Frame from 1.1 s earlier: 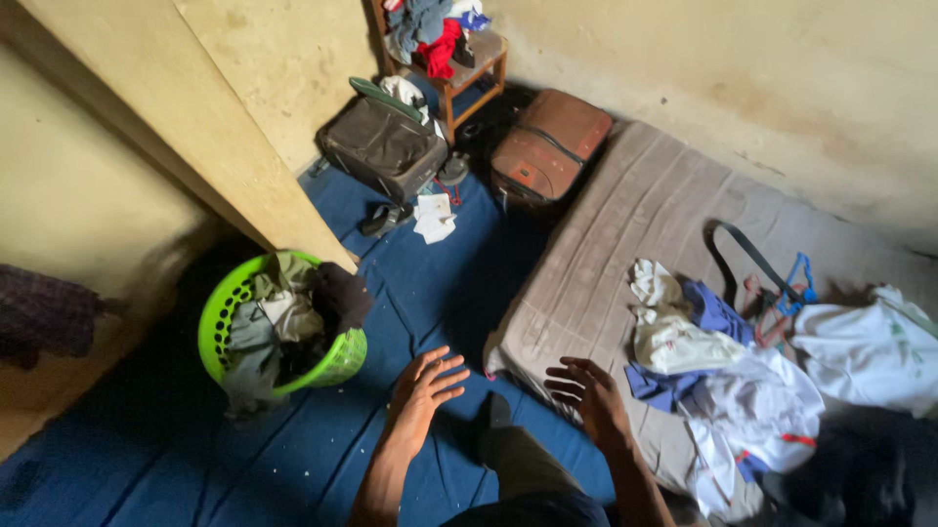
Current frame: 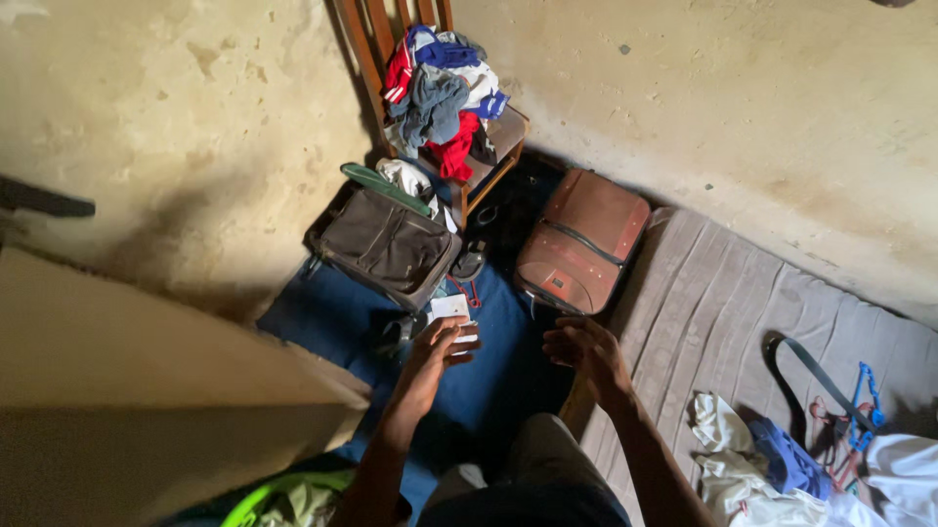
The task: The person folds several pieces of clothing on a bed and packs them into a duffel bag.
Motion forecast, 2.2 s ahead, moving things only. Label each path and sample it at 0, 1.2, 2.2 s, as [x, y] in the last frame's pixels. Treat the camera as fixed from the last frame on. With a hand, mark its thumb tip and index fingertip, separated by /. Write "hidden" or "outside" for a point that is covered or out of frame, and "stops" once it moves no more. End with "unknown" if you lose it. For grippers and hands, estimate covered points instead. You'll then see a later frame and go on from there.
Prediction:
grey-blue garment: [432, 105] [432, 105] [457, 98]
left hand: [453, 325]/[467, 320] [431, 129]/[436, 131] [442, 91]/[462, 100]
right hand: [572, 330]/[560, 321] [473, 109]/[467, 113] [472, 104]/[467, 105]

